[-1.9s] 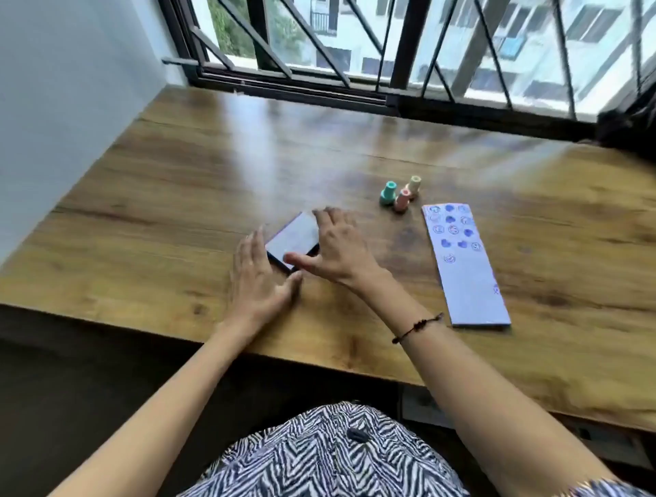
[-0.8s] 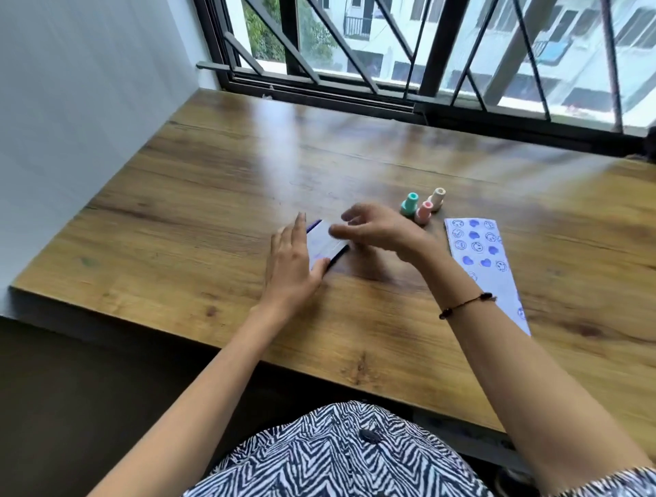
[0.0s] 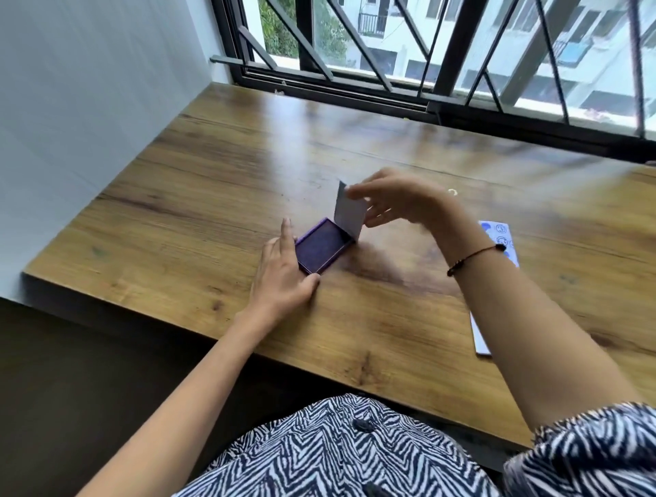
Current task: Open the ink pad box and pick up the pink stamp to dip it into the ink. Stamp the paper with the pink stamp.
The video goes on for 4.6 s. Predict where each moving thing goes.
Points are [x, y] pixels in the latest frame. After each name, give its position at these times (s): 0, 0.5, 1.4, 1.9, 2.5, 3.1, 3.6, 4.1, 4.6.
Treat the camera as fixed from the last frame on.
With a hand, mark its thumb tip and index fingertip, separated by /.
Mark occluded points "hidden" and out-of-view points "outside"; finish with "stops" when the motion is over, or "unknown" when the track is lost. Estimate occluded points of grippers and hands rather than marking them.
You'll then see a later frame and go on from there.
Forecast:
grey ink pad lid: [351, 211] [367, 215] stops
pink stamp: [433, 214] [433, 214] [348, 262] [317, 231] [305, 239] [324, 239] [523, 277] [496, 280] [491, 279]
pink stamp cap: hidden hidden [341, 259] [285, 260] [287, 261] [287, 257] [499, 311] [495, 321] [492, 320]
left hand: [317, 273]/[284, 215] [358, 254]/[335, 203] [347, 261]/[347, 256] [288, 261]/[292, 251] [292, 263]/[292, 253] [294, 254]/[294, 246] [497, 317]/[500, 305] [498, 322]/[494, 311] [496, 321]/[493, 309]
right hand: [344, 195]/[352, 204] [431, 187]/[422, 185] [349, 254]/[347, 263] [324, 221]/[317, 220] [313, 232]/[305, 235] [326, 238]/[319, 234] [511, 276]/[519, 272] [499, 275]/[497, 269] [504, 275]/[492, 270]

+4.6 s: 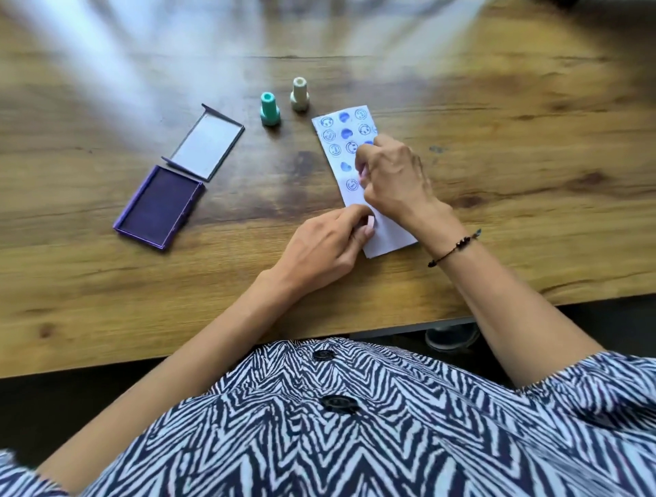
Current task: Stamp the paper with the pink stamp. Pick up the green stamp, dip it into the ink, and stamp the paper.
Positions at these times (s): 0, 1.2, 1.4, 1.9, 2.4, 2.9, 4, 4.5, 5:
pink stamp: [364, 175] [363, 179] [355, 179] [298, 149] [284, 137] stops
green stamp: [269, 109] [269, 109] [269, 109] [269, 109] [267, 109] [243, 92] [151, 210] [211, 211] [222, 202]
pink stamp cap: [370, 221] [343, 181] [336, 183] hidden hidden hidden hidden hidden hidden
green stamp cap: hidden hidden hidden hidden hidden [231, 93] [84, 180] [141, 185] [159, 182]
left hand: [372, 221]/[370, 209] [346, 184]/[354, 178] [338, 183]/[346, 182] [276, 154]/[282, 152] [244, 125]/[251, 117] [235, 104]/[245, 106] [85, 177]/[100, 182] [144, 181]/[158, 184] [161, 183]/[169, 184]
right hand: [375, 167]/[364, 164] [350, 176]/[358, 170] [341, 177]/[346, 174] [291, 151]/[289, 143] [255, 90]/[268, 75] [247, 91]/[242, 84] [144, 206]/[127, 198] [205, 216]/[185, 206] [225, 206]/[211, 197]

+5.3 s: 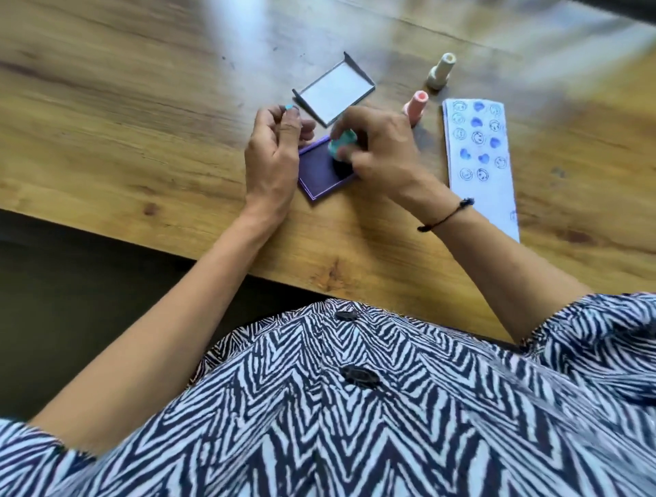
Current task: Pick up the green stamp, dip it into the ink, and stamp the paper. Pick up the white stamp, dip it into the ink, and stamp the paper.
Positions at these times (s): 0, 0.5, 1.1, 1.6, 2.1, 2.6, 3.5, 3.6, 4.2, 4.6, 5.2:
green stamp: [343, 144] [540, 178] [506, 176] [501, 173] [555, 155] [564, 188] [463, 170] [454, 163] [432, 133] [422, 129] [422, 129]
white stamp: [441, 71] [441, 71] [441, 71] [441, 71] [441, 71] [441, 71] [441, 71] [441, 71] [441, 71] [441, 71] [402, 64]
green stamp cap: [289, 106] [514, 212] [504, 216] [500, 212] [500, 211] [498, 191] [448, 169] [439, 163] hidden hidden hidden
left hand: [292, 109]/[300, 116] [515, 216]/[507, 199] [509, 219]/[501, 200] [514, 214]/[493, 203] [505, 212]/[492, 201] [498, 197]/[495, 191] [448, 165]/[456, 178] [438, 156]/[450, 173] [402, 117]/[414, 111] [399, 104]/[415, 97] [392, 65]/[401, 55]
right hand: [345, 150]/[335, 139] [535, 179]/[539, 170] [506, 174]/[507, 159] [505, 174]/[497, 166] [550, 153]/[552, 142] [556, 186]/[562, 175] [461, 168]/[466, 159] [452, 164]/[452, 153] [431, 133]/[435, 116] [443, 62]/[466, 55] [409, 48]/[402, 45]

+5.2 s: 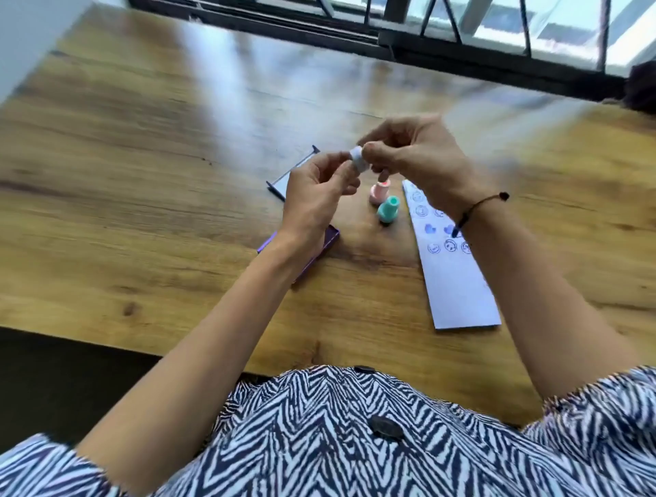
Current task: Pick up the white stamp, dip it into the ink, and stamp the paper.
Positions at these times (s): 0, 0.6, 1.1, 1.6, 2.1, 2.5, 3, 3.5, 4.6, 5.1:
white stamp: [363, 157] [290, 207] [302, 238] [296, 228] [292, 240] [422, 242] [441, 261] [435, 265] [486, 281] [451, 278]
white stamp cap: [355, 159] [279, 211] [258, 222] [258, 222] [256, 223] [351, 240] [451, 317] [445, 324] [433, 282] [430, 275]
left hand: [352, 163]/[358, 156] [279, 211]/[282, 214] [261, 226]/[265, 221] [262, 224]/[265, 223] [260, 225]/[263, 223] [350, 244]/[355, 231] [451, 316]/[445, 301] [448, 326]/[444, 305] [432, 284]/[443, 277] [428, 280]/[436, 266]
right hand: [365, 149]/[359, 146] [296, 200]/[288, 201] [310, 233]/[301, 230] [298, 227]/[288, 223] [298, 239]/[282, 236] [407, 242]/[416, 238] [441, 262]/[439, 251] [446, 264]/[432, 259] [473, 276]/[483, 270] [440, 273]/[450, 269]

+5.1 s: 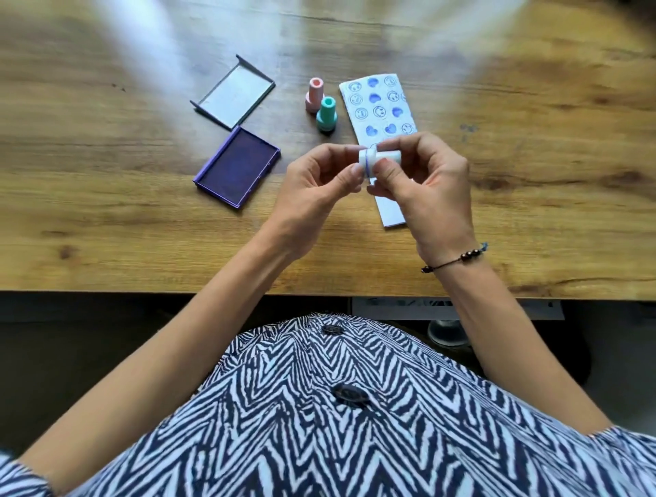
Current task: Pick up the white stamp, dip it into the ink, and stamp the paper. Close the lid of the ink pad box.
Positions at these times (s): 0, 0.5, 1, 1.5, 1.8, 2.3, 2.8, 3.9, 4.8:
grey ink pad lid: [235, 94] [235, 94] [235, 94] [236, 97] [229, 69] [231, 83] [251, 163] [232, 175] [217, 172]
white stamp: [382, 159] [341, 135] [329, 135] stops
left hand: [364, 169]/[369, 153] [315, 144]/[319, 131] [266, 119]/[270, 97] [194, 111]/[197, 118] [204, 48]/[200, 84] [162, 3]/[216, 66] [173, 86]/[198, 116] [190, 121]/[196, 133] [196, 122]/[204, 133]
right hand: [373, 158]/[380, 148] [335, 136]/[343, 117] [320, 101]/[343, 59] [248, 54]/[252, 52] [238, 46]/[232, 45] [189, 29]/[209, 65] [209, 190]/[259, 135] [204, 201]/[238, 149] [188, 201]/[223, 147]

